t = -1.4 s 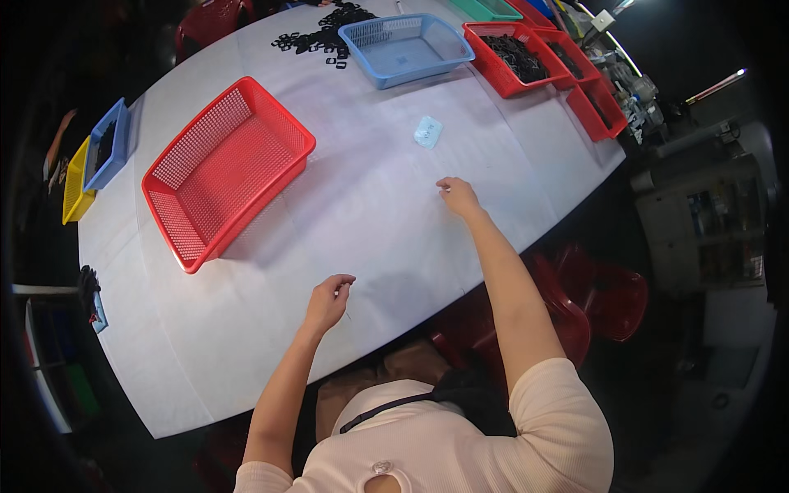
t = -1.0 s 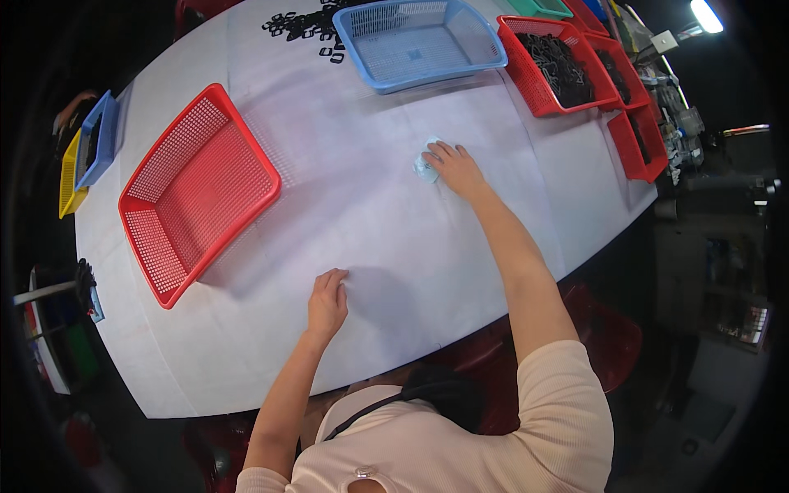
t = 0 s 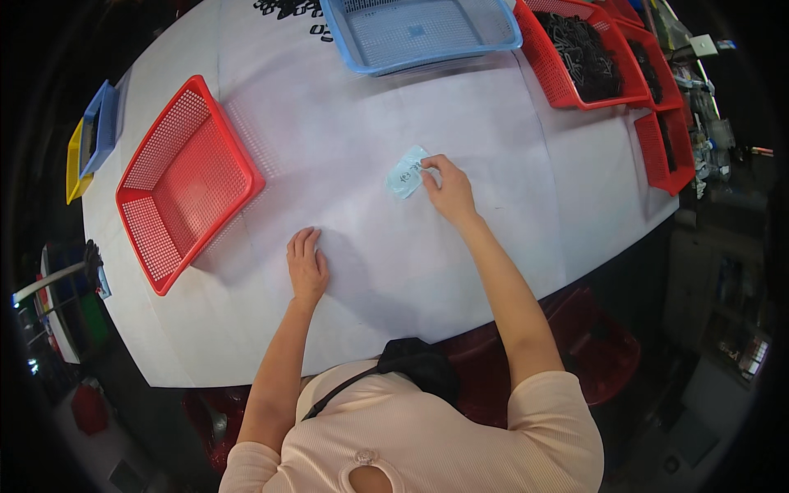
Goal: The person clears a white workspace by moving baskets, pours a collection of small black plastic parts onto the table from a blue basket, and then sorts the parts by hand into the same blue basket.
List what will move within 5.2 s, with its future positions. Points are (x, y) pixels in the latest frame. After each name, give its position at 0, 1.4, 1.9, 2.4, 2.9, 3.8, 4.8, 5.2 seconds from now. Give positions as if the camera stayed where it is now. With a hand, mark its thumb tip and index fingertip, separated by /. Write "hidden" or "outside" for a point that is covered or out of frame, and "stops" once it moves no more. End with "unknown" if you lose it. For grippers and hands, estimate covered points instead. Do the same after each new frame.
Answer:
light blue paper note: (408, 173) (412, 201) (405, 212) (436, 198) (565, 113) (575, 49) (565, 7) (552, 29)
left hand: (316, 252)/(316, 231) (385, 202)/(377, 202) (384, 182)/(384, 175) (405, 170)/(404, 160) (429, 208)/(439, 175) (435, 220)/(441, 187) (442, 225)/(448, 191) (449, 221)/(460, 187)
right hand: (427, 175)/(426, 165) (423, 197)/(423, 182) (411, 228)/(408, 217) (443, 188)/(440, 192) (563, 114)/(573, 112) (568, 62)/(577, 50) (564, 15)/(571, 13) (558, 40)/(570, 38)

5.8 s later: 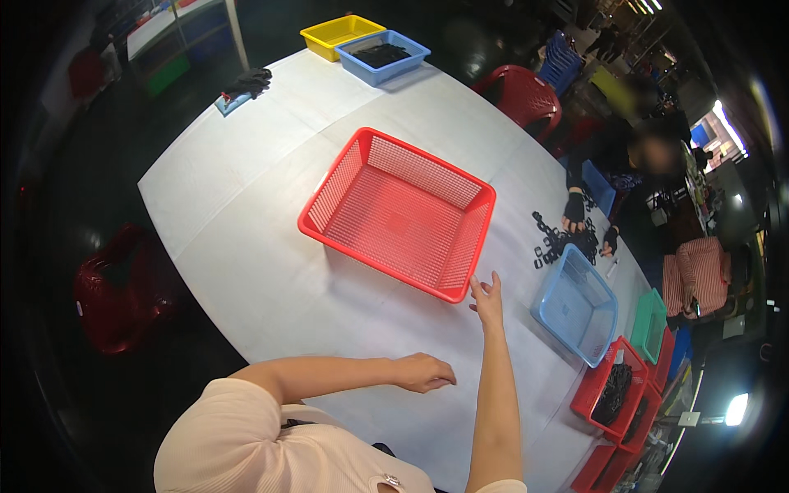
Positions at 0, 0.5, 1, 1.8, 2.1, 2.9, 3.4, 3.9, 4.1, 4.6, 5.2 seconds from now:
darker blue plastic basket: (382, 58) (382, 58) (386, 60) (259, 180) (242, 277) (428, 363) (424, 364) (431, 378) (428, 381) (421, 384) (453, 345)
pile of black plastic parts: (381, 55) (381, 55) (384, 58) (260, 181) (246, 275) (422, 360) (419, 360) (431, 357) (438, 348) (449, 330) (468, 298)
left hand: (445, 383)/(451, 383) (272, 154)/(273, 141) (281, 162)/(282, 145) (202, 145)/(212, 149) (231, 144)/(238, 138) (271, 143)/(255, 131) (373, 317)/(387, 317) (391, 307)/(406, 307) (392, 312)/(406, 312) (386, 294)/(396, 288) (402, 293)/(406, 300)
right hand: (472, 280)/(486, 277) (449, 147)/(460, 134) (387, 67)/(382, 75) (259, 227)/(259, 231) (273, 322)/(274, 325) (496, 382)/(497, 380) (481, 405)/(470, 391) (492, 411)/(494, 392) (491, 409)/(490, 392) (496, 397)/(490, 378) (503, 384)/(482, 378)

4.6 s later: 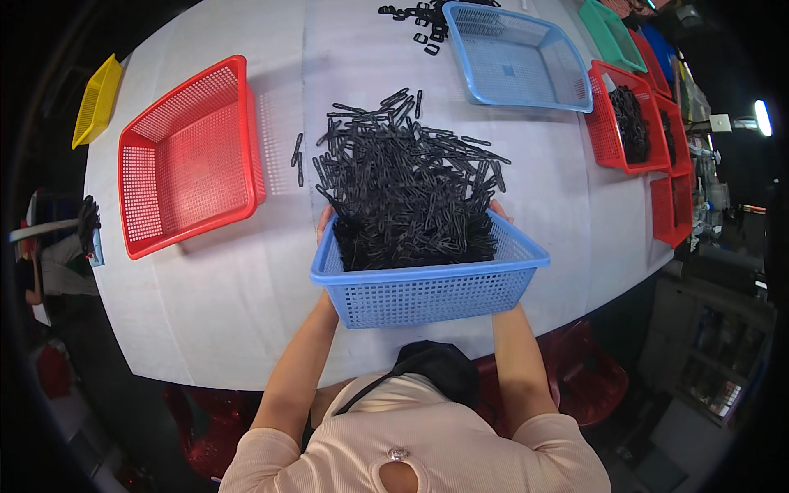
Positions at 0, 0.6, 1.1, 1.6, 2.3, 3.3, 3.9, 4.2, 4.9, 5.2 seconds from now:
darker blue plastic basket: (428, 271) (418, 203) (389, 194) (282, 219) (276, 219) (493, 288) (450, 365) (432, 371) (431, 363) (431, 363)
pile of black plastic parts: (407, 191) (396, 158) stops
dark red plastic armchair: (493, 388) (493, 388) (493, 388) (503, 381) (456, 403) hidden (433, 393) stops
left hand: (319, 224)/(324, 206) (326, 212)/(342, 208) (290, 238)/(305, 214) (234, 303)/(243, 276) (216, 293)/(225, 270) (404, 261)/(421, 236) (394, 400)/(370, 384) (381, 399)/(362, 385) (377, 377)/(371, 375) (403, 256)/(399, 236)
right hand: (513, 216)/(491, 199) (507, 197)/(483, 205) (549, 270)/(526, 254) (425, 395)/(449, 377) (392, 433)/(400, 424) (555, 271)/(564, 237) (515, 358)/(531, 340) (492, 363)/(498, 349) (485, 334)/(490, 319) (433, 232)/(442, 201)

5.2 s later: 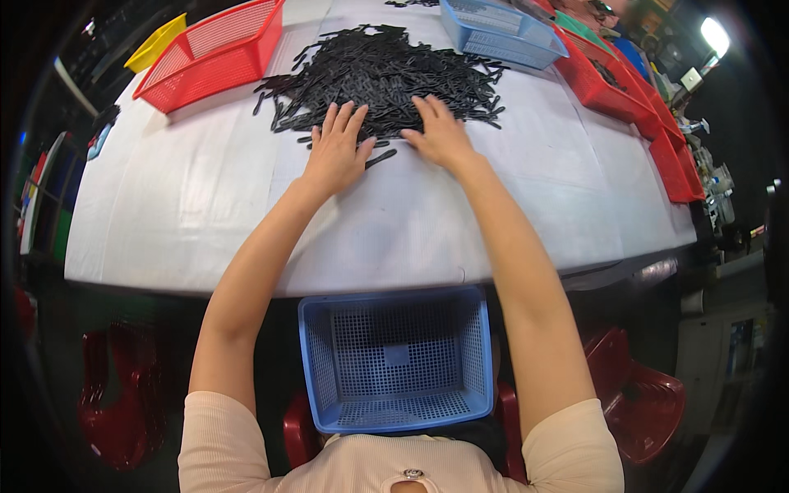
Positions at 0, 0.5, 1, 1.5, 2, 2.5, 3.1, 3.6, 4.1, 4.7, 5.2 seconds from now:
small metal wire clip: hidden hidden hidden (422, 46) (422, 56) (227, 140) (214, 160) stops
left hand: (366, 146)/(364, 115) (362, 172)/(360, 144) (434, 73)/(426, 66) (419, 68)/(416, 61) (412, 60)/(413, 55) (227, 140)/(226, 131) (357, 230)/(369, 196) (346, 227)/(360, 194) (354, 221)/(363, 180) (374, 247)/(377, 202) (336, 215)/(342, 191)
right hand: (406, 136)/(416, 102) (467, 421)/(459, 411) (488, 434)/(470, 420) (501, 386)/(485, 363) (499, 337)/(485, 312) (382, 170)/(383, 134) (423, 206)/(421, 173) (427, 211)/(421, 190) (422, 219)/(414, 188) (403, 233)/(394, 196) (450, 213)/(442, 197)

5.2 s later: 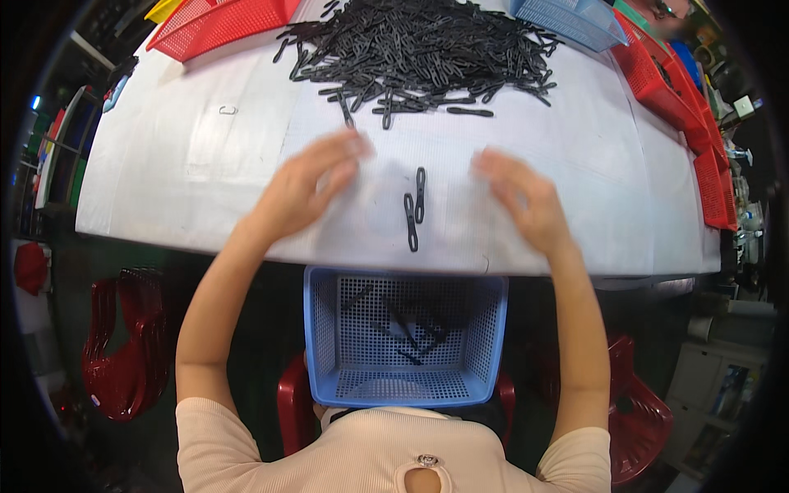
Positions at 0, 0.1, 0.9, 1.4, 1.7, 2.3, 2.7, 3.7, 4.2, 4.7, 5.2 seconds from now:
black plastic clothespin half: hidden hidden hidden hidden (447, 151) (414, 156) hidden hidden hidden hidden hidden
left hand: (357, 180)/(367, 153) (356, 113)/(353, 82) (382, 174)/(405, 140) (378, 220)/(397, 202) (347, 187)/(366, 171) (397, 154)/(402, 149) (342, 168)/(348, 133) (410, 175)/(425, 132) (392, 196)/(409, 164) (371, 194)/(392, 171) (359, 199)/(376, 173)
right hand: (485, 194)/(479, 174) (493, 120)/(495, 93) (442, 160)/(432, 132) (442, 198)/(441, 179) (446, 173)/(447, 167) (437, 152)/(431, 142) (455, 176)/(450, 145) (442, 256)/(436, 225) (479, 181)/(476, 162) (474, 205)/(473, 181) (441, 229)/(442, 195)

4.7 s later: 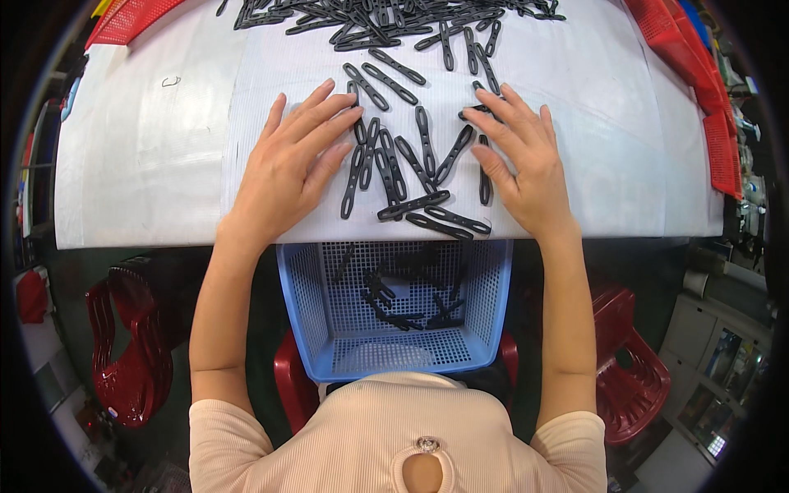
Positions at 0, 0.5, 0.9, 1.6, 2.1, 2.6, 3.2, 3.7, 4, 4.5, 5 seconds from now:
black plastic clothespin half: (390, 84) (390, 84) (390, 84) (412, 97) stops
black plastic clothespin half: hidden hidden hidden (468, 198) (468, 198) (468, 198) (468, 198) (466, 170) (473, 170) (471, 160) hidden
black plastic clothespin half: hidden hidden hidden (395, 183) (395, 183) (395, 183) (405, 186) (416, 188) (416, 188) (416, 188) hidden
black plastic clothespin half: hidden hidden hidden hidden hidden hidden (331, 185) (329, 163) (329, 163) (342, 142) hidden
black plastic clothespin half: hidden hidden hidden hidden hidden hidden (356, 184) (363, 188) (372, 200) (368, 203) hidden
left hand: (340, 148)/(364, 117) (326, 156)/(344, 121) (371, 199)/(390, 149) (363, 84)/(366, 71) (335, 121)/(332, 105) (378, 213)/(368, 187) (319, 176)/(318, 156) (340, 216)/(340, 199) (342, 202)/(337, 192) (330, 170)/(334, 150) (402, 109)/(425, 74)
right hand: (469, 152)/(468, 122) (431, 183)/(429, 141) (419, 256)/(408, 203) (434, 112)/(447, 108) (429, 84)/(438, 75) (431, 169)/(428, 156) (440, 184)/(441, 169) (477, 197)/(483, 181) (467, 175)/(470, 158) (472, 176)/(471, 157) (482, 118)/(492, 96)

